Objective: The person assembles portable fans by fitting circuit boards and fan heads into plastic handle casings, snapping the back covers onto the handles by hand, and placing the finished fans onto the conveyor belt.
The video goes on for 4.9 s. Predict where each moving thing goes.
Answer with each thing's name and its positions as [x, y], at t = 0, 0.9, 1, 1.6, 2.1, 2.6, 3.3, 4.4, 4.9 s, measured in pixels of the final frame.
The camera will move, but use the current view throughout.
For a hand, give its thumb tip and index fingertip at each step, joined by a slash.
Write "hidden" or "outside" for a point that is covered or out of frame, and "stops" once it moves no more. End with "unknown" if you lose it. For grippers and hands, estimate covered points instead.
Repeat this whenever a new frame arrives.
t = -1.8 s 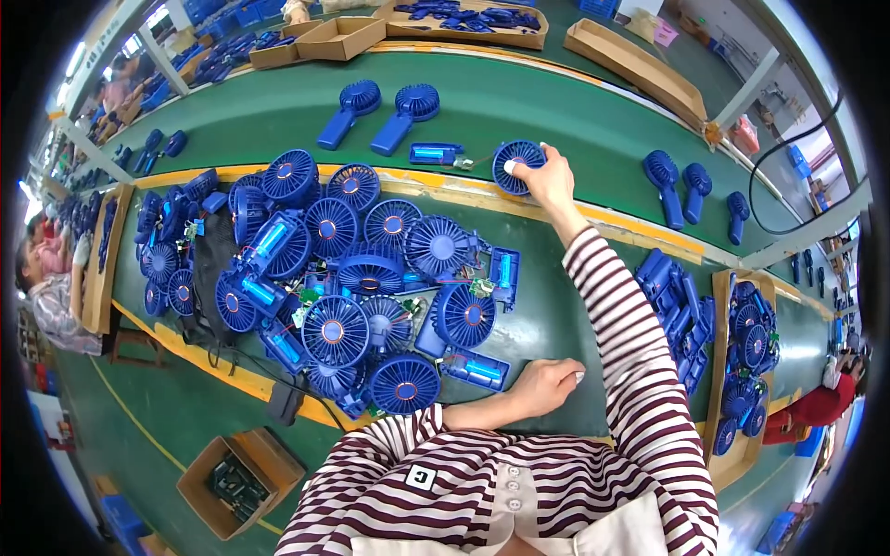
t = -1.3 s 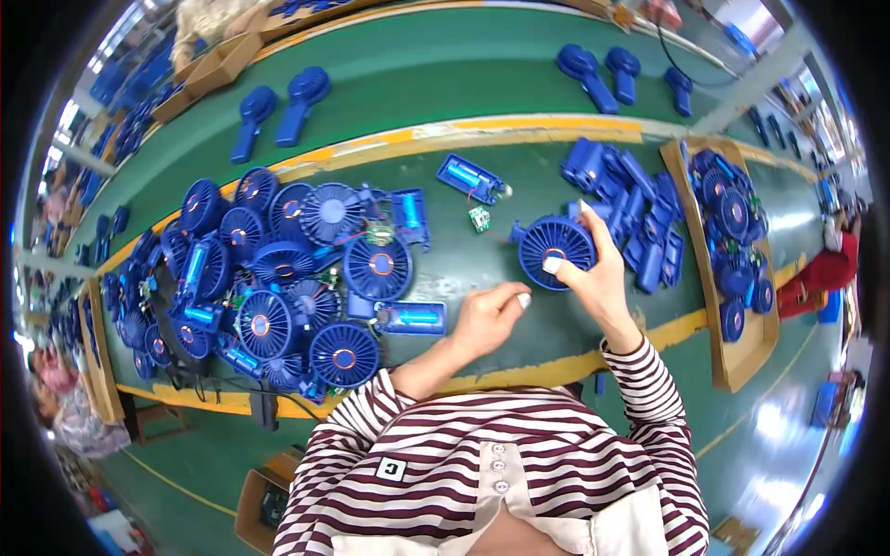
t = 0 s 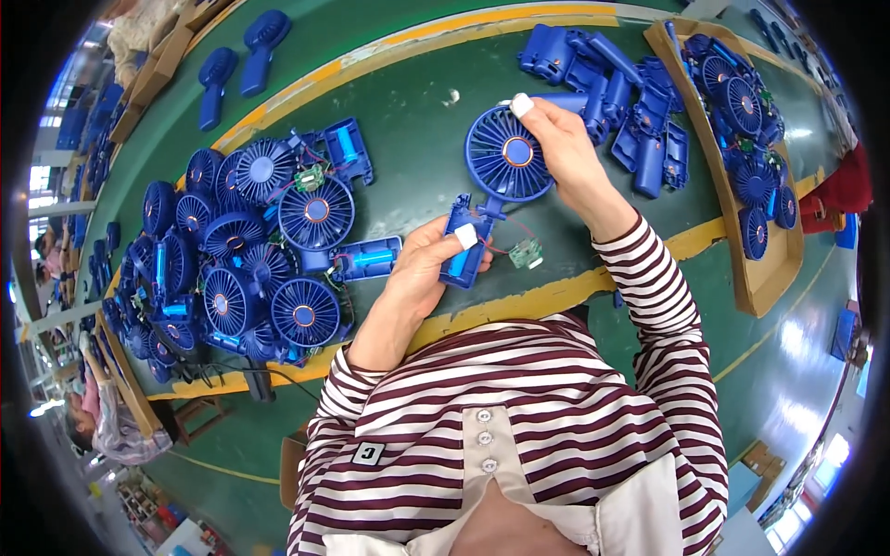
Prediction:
round blue fan head: [512, 153] [465, 150] [462, 153] [420, 146] [405, 141] [408, 143] [431, 152] [395, 143] [413, 148]
blue handle casing with battery: [466, 245] [456, 253] [456, 252] [443, 245] [437, 234] [438, 237] [443, 252] [440, 234] [452, 242]
small green circuit board: [526, 254] [514, 231] [513, 233] hidden hidden hidden [460, 225] [437, 244] [440, 234]
left hand: [470, 231]/[481, 224] [459, 226]/[476, 209] [467, 211]/[477, 212] [433, 199]/[452, 198] [437, 193]/[446, 200] [436, 194]/[449, 197] [441, 198]/[463, 204] [432, 202]/[452, 192] [445, 209]/[461, 195]
right hand: [517, 109]/[504, 119] [463, 113]/[464, 132] [457, 114]/[461, 130] [468, 213]/[474, 194] [471, 208]/[466, 192] [473, 204]/[471, 196] [490, 226]/[478, 201] [480, 249]/[475, 242] [480, 239]/[477, 232]

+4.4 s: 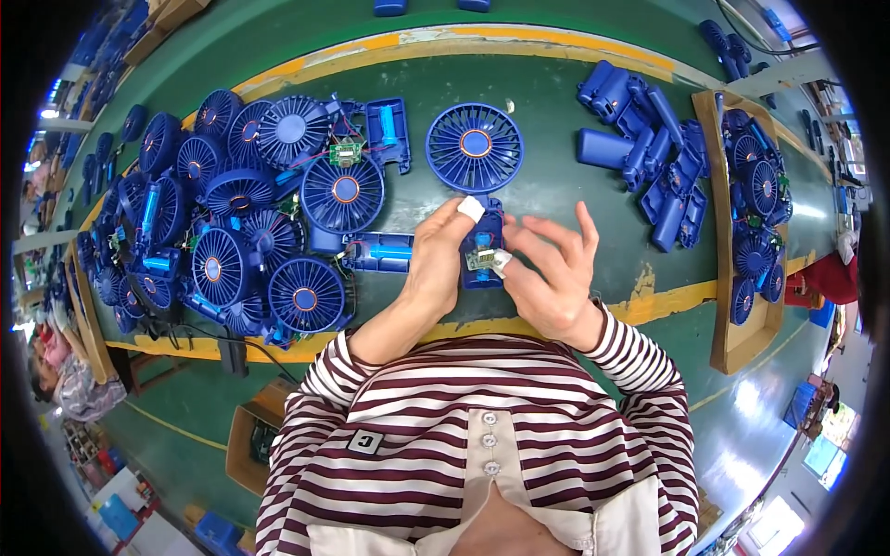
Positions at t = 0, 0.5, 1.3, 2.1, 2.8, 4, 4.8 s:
round blue fan head: [474, 146] [487, 156] [492, 164] [477, 155] [493, 166] [492, 166] [499, 172]
blue handle casing with battery: [483, 247] [491, 258] [498, 268] [489, 257] [501, 267] stops
small green circuit board: [483, 259] [486, 248] [504, 223] [494, 264] [504, 225] [509, 220] hidden
left hand: [471, 209]/[492, 205] [482, 219]/[500, 210] [478, 214]/[501, 217] [467, 211]/[491, 209] [480, 209]/[499, 215] [478, 213]/[497, 220] [493, 230]/[506, 230]
right hand: [510, 268]/[510, 261] [510, 258]/[511, 251] [531, 234]/[526, 222] [520, 276]/[521, 264] [530, 237]/[530, 225] [532, 233]/[530, 219] [526, 253]/[522, 235]

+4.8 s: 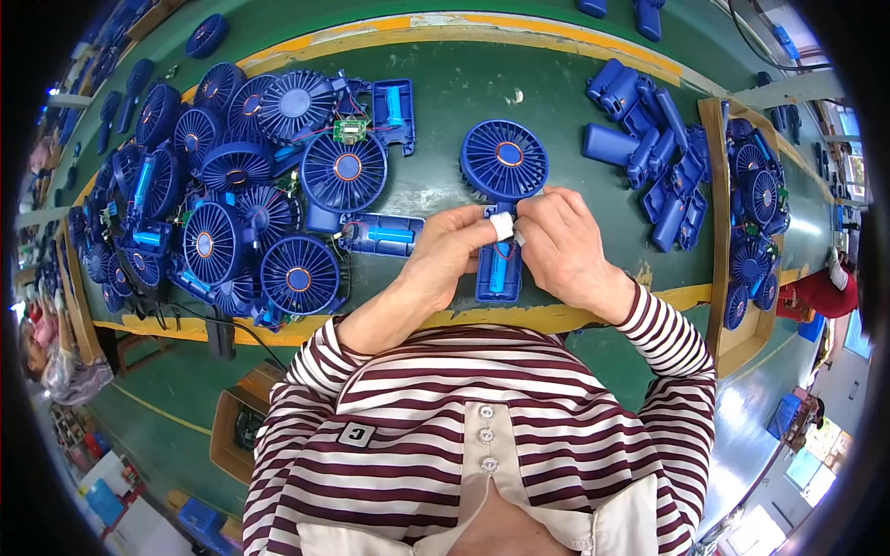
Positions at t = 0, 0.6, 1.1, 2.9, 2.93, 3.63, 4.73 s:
round blue fan head: [505, 160] [506, 165] [504, 163] [471, 134] [471, 134] [475, 132] [493, 149]
blue handle casing with battery: [499, 260] [499, 265] [501, 266] [498, 241] [498, 241] [494, 245] [488, 254]
left hand: [495, 218]/[508, 219] [497, 228]/[510, 230] [503, 219]/[513, 217] [491, 208]/[499, 190] [491, 208]/[499, 190] [486, 202]/[497, 190] [492, 217]/[502, 210]
right hand: [528, 243]/[525, 224] [522, 254]/[522, 238] [525, 248]/[525, 236] [530, 245]/[543, 197] [532, 245]/[544, 199] [522, 282]/[532, 235] [509, 296]/[499, 255]

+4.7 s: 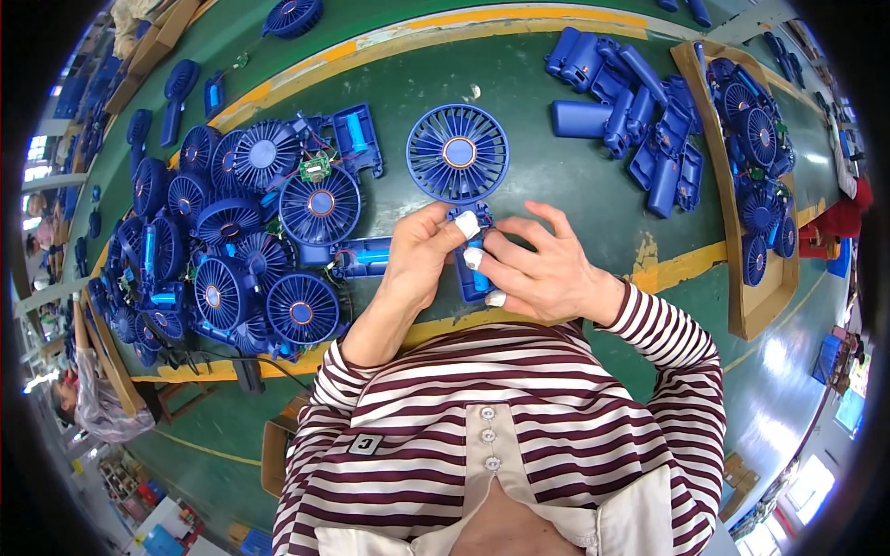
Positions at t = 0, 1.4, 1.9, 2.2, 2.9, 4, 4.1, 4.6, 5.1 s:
round blue fan head: [458, 153] [476, 162] [452, 159] [445, 158] [447, 162] [452, 163] stops
blue handle back cover: [578, 118] [578, 118] [578, 118] [574, 119] [577, 215] [546, 240] [524, 256] [481, 246] [484, 249]
left hand: [471, 220]/[480, 211] [480, 230]/[488, 219] [466, 219]/[480, 213] [463, 214]/[478, 211] [465, 221]/[480, 216] [467, 222]/[484, 217] [466, 219]/[482, 216] [445, 200]/[479, 202] [473, 212]/[492, 216]
right hand: [504, 294]/[483, 257] [514, 297]/[483, 267] [537, 206]/[531, 181] [573, 129]/[546, 98] [608, 241]/[607, 228] [550, 263]/[566, 221] [529, 276]/[544, 231] [493, 266]/[504, 220] [483, 269]/[499, 222]

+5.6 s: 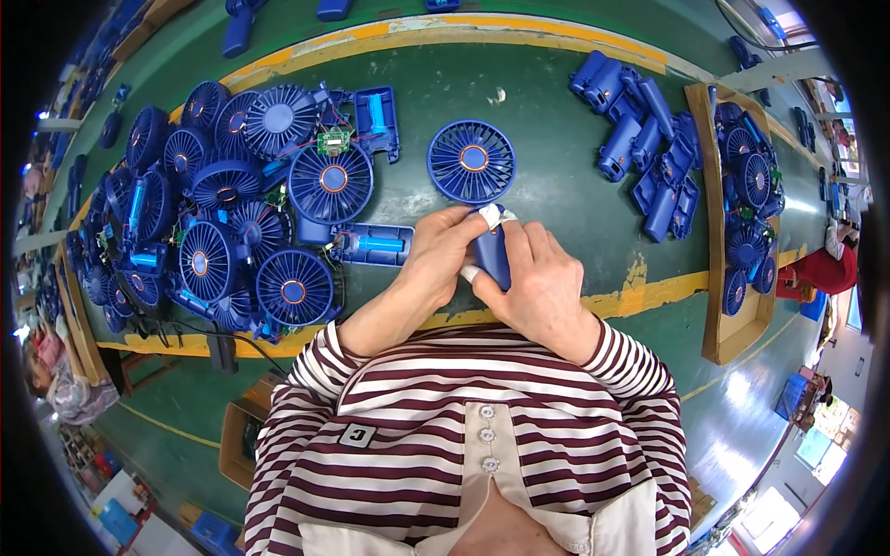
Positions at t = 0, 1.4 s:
round blue fan head: [471, 163] [433, 162]
left hand: [488, 213]/[500, 214] [478, 237]/[504, 198]

